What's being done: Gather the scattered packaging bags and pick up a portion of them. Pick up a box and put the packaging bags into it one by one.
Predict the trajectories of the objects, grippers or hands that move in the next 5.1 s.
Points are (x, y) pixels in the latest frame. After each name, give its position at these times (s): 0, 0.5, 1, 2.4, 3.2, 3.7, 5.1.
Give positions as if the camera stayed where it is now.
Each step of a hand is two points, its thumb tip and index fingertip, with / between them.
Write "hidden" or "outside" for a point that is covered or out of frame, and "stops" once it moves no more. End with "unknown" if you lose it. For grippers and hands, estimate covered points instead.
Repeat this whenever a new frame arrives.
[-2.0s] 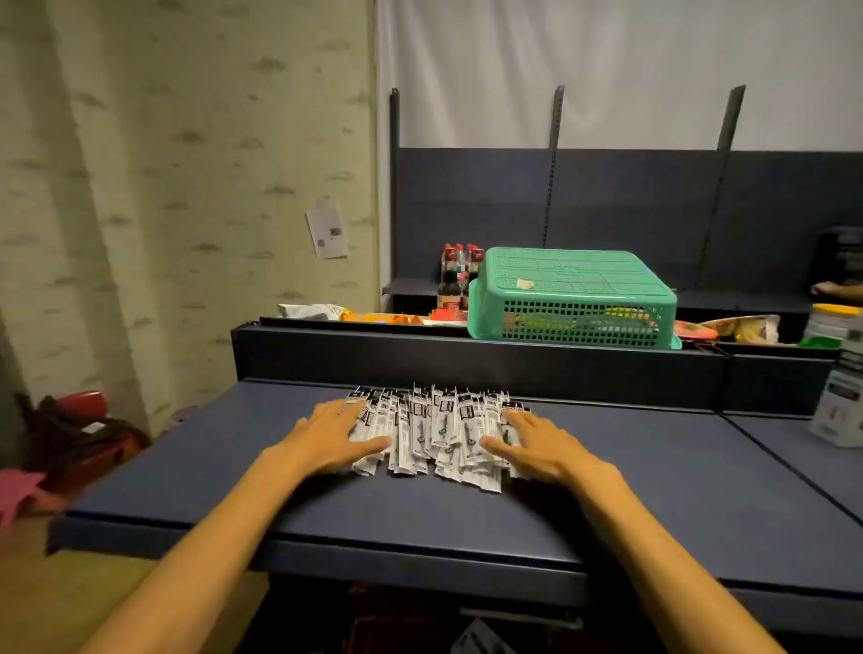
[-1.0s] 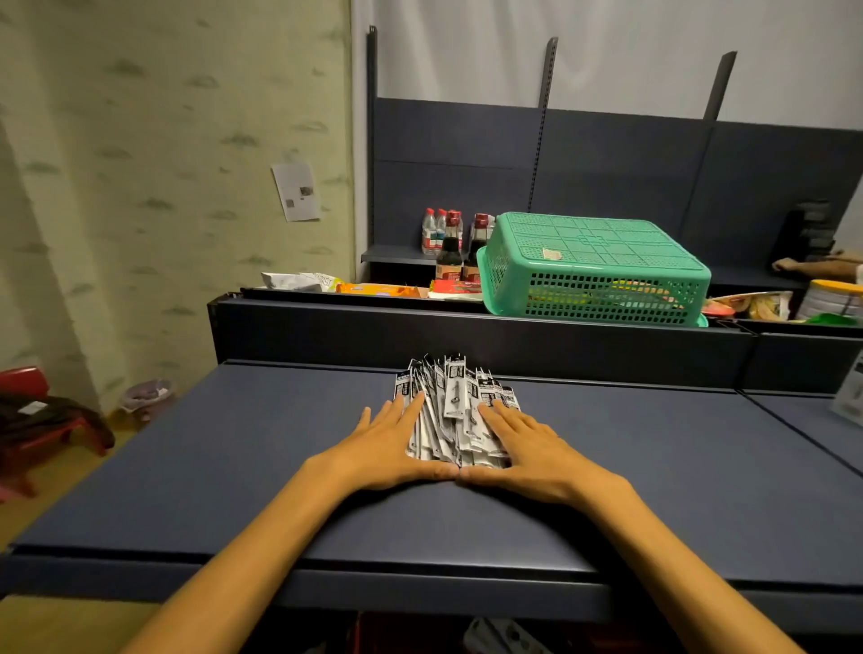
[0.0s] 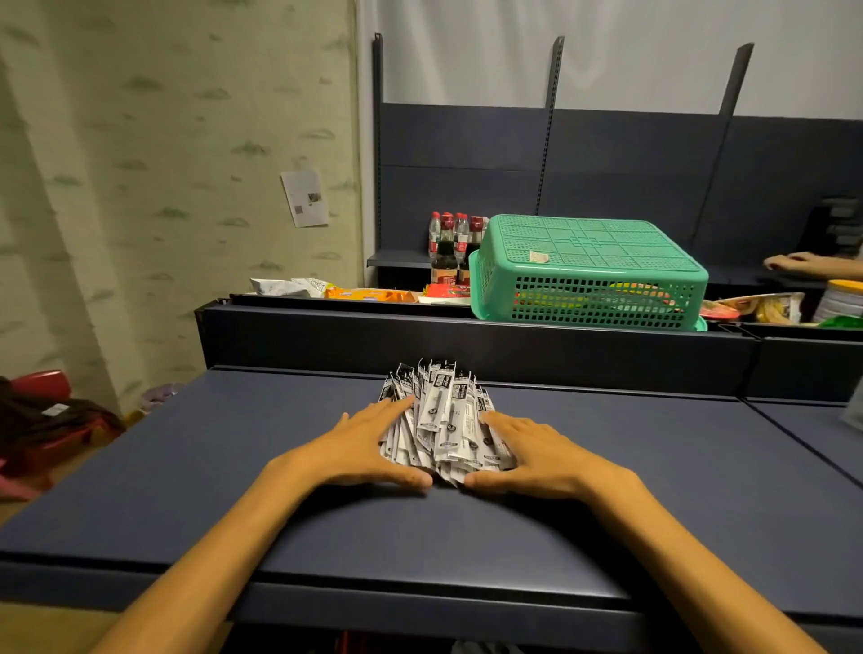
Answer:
pile of white packaging bags: (440, 421) (452, 429) (446, 427) (458, 415) stops
bunch of white packaging bags: hidden hidden hidden (411, 390) (406, 375) (466, 382) outside
left hand: (430, 479)/(415, 392) (478, 421)/(423, 418) (459, 415)/(409, 390) (421, 395)/(397, 371) (391, 380)/(382, 350) (450, 397)/(442, 370) outside
right hand: (466, 479)/(479, 411) (518, 414)/(533, 373) (525, 409)/(538, 371) (527, 409)/(544, 370) (531, 426)/(556, 386) (585, 444)/(605, 400) outside

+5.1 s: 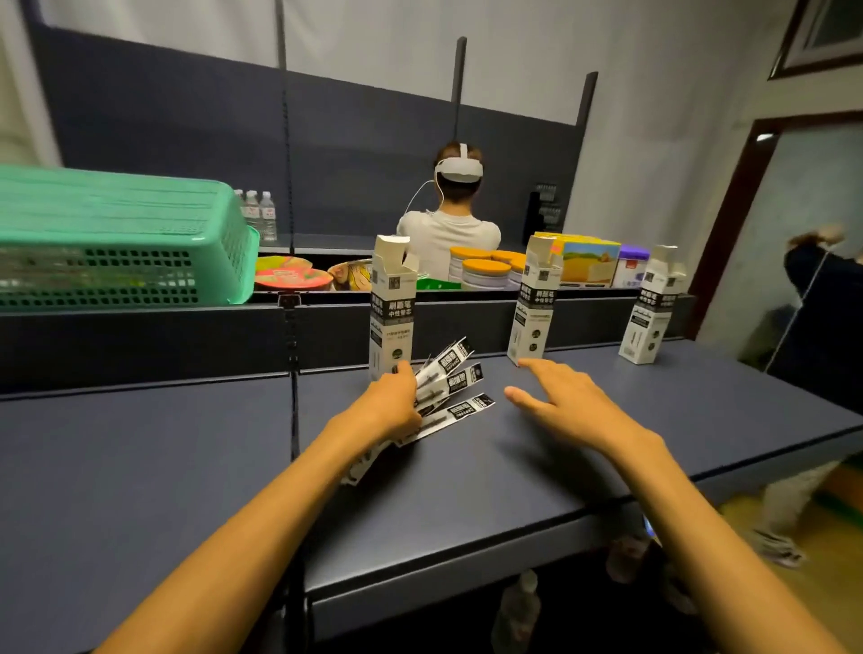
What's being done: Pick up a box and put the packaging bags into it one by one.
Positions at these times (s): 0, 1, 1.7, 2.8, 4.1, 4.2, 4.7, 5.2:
bunch of white packaging bags: (425, 402) (436, 426) stops
white and black carton: (392, 313) (392, 313) (399, 314) (360, 312) stops
left hand: (410, 414)/(407, 381) (446, 406)/(400, 358) (422, 338)/(380, 295) (353, 355)/(335, 288) stops
right hand: (506, 388)/(518, 355) (510, 364)/(507, 331) (479, 356)/(481, 328) (457, 391)/(443, 377) (462, 374)/(456, 376) (458, 377)/(453, 382) (444, 399)/(429, 381) (455, 388)/(450, 383)

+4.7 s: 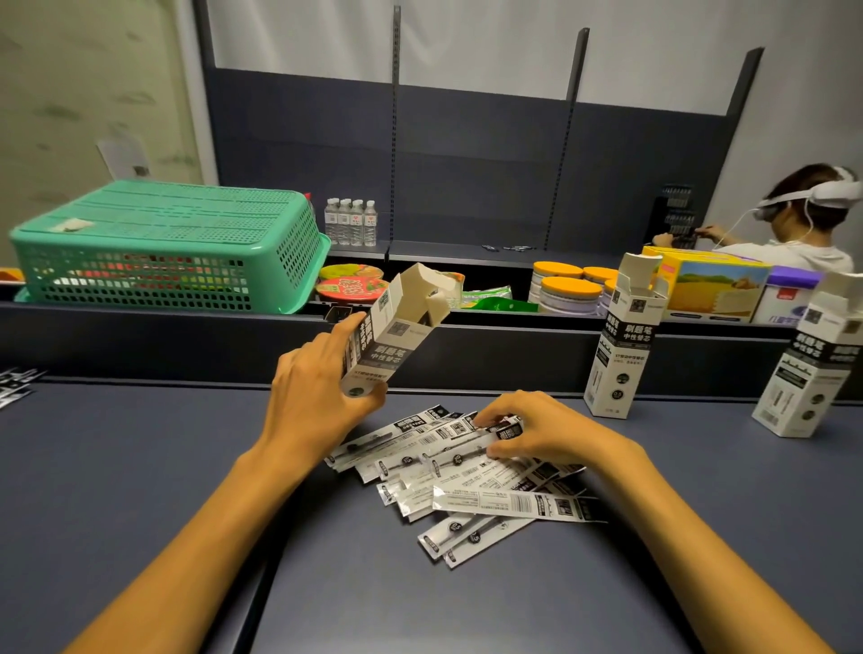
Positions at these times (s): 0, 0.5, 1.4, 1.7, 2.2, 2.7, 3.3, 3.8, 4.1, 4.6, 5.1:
white and black carton: (392, 333) (389, 334) (406, 349) (411, 350) (410, 353) (400, 349) (403, 353) (403, 352) (401, 348) (399, 347) (411, 354)
slim white packaging bag: (475, 446) (483, 436) (455, 349) (452, 351) hidden hidden hidden hidden hidden hidden hidden
slim white packaging bag: hidden hidden (466, 455) (466, 455) (466, 455) (466, 455) (455, 460) (453, 462) (460, 448) (521, 337) (464, 354)
left hand: (384, 383)/(359, 308) (379, 384)/(357, 309) (377, 394)/(372, 323) (381, 396)/(376, 325) (380, 395)/(375, 326) (373, 394)/(369, 321) (376, 397)/(371, 325) (375, 395)/(371, 323) (374, 396)/(369, 321) (369, 393)/(365, 320) (379, 400)/(379, 328)
right hand: (483, 449)/(471, 423) (496, 439)/(491, 432) (477, 350)/(476, 321) (468, 356)/(461, 332) (476, 352)/(469, 328) (491, 369)/(485, 363) (466, 461)/(456, 437) (465, 464)/(460, 445) (475, 447)/(463, 434) (534, 351)/(532, 334) (474, 358)/(474, 340)

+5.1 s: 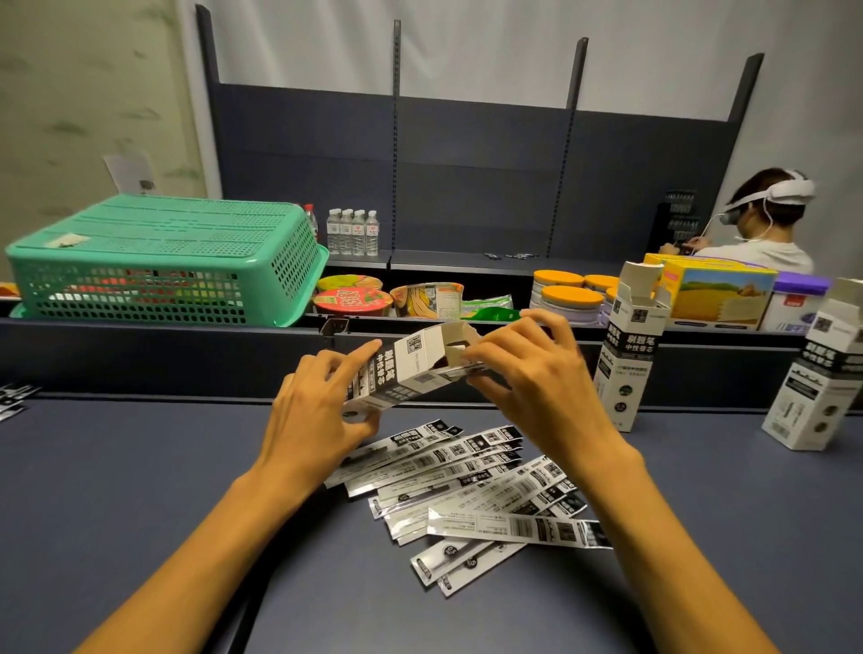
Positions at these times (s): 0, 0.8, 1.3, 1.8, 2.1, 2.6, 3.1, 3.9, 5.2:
slim white packaging bag: (431, 461) (431, 461) (431, 461) (431, 461) (406, 470) (404, 468) (405, 461) (401, 457) (437, 363)
right hand: (469, 372)/(468, 353) (462, 376)/(448, 359) (501, 374)/(493, 364) (436, 443)/(430, 418) (436, 459)/(431, 439) (432, 457)/(426, 440) (433, 462)/(430, 448) (438, 451)/(431, 443) (460, 371)/(458, 344)

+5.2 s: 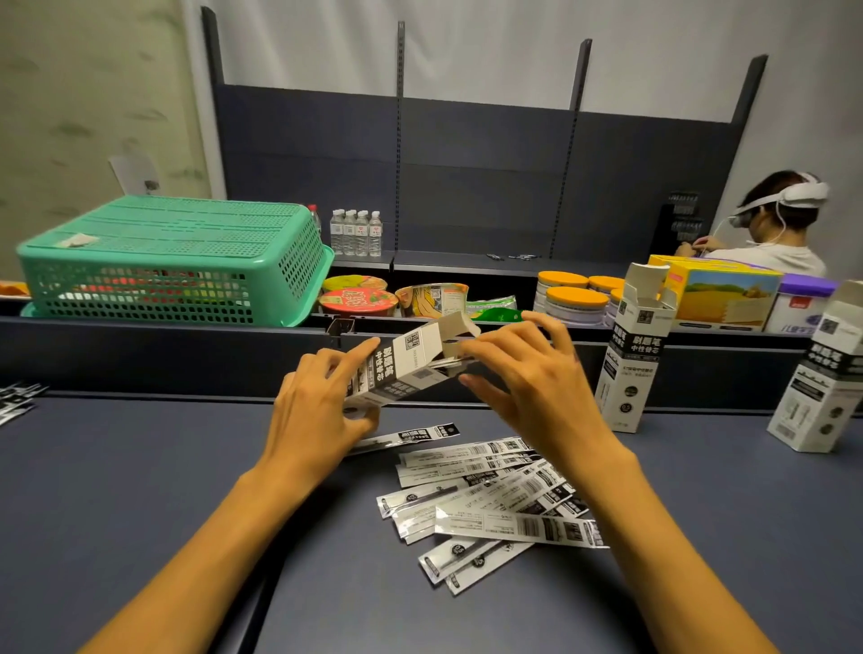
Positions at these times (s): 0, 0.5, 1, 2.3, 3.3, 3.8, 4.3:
slim white packaging bag: (465, 452) (465, 452) (465, 452) (455, 456) (462, 449) (503, 373) (467, 359)
right hand: (468, 372)/(466, 345) (483, 362)/(472, 338) (482, 374)/(470, 344) (481, 454)/(477, 446) (485, 453)/(475, 439) (521, 387)/(512, 370) (496, 358)/(493, 349)

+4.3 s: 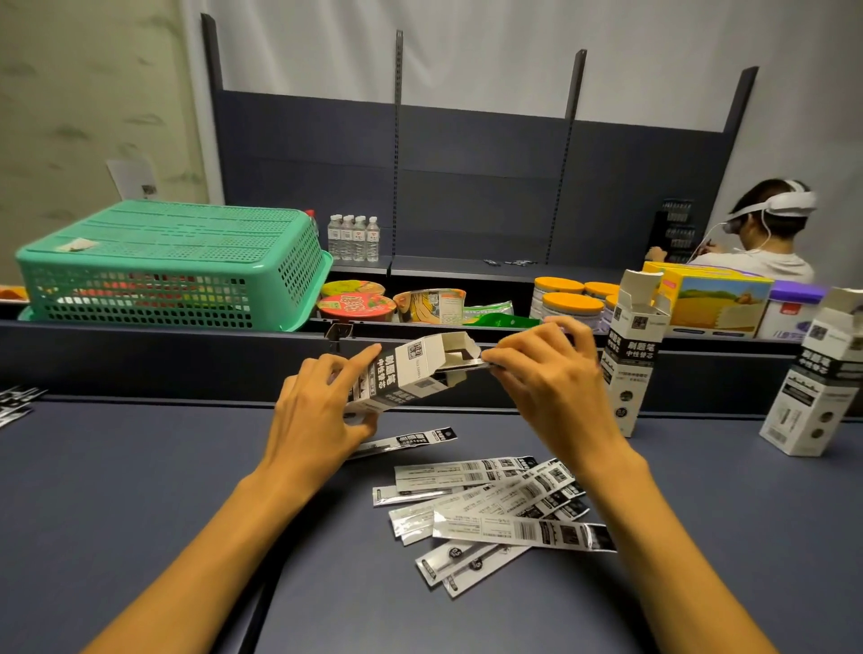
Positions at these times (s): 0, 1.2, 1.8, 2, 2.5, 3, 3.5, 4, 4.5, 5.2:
slim white packaging bag: (464, 471) (464, 471) (464, 471) (455, 476) (452, 478) (454, 469) (457, 469) (498, 394) (483, 357) (459, 379)
right hand: (494, 363)/(490, 354) (472, 384)/(462, 343) (480, 458)/(480, 442) (478, 476)/(477, 458) (471, 458)/(475, 461) (474, 479)/(478, 466) (479, 470)/(480, 463) (511, 400)/(510, 387) (518, 355)/(522, 345) (470, 378)/(466, 364)

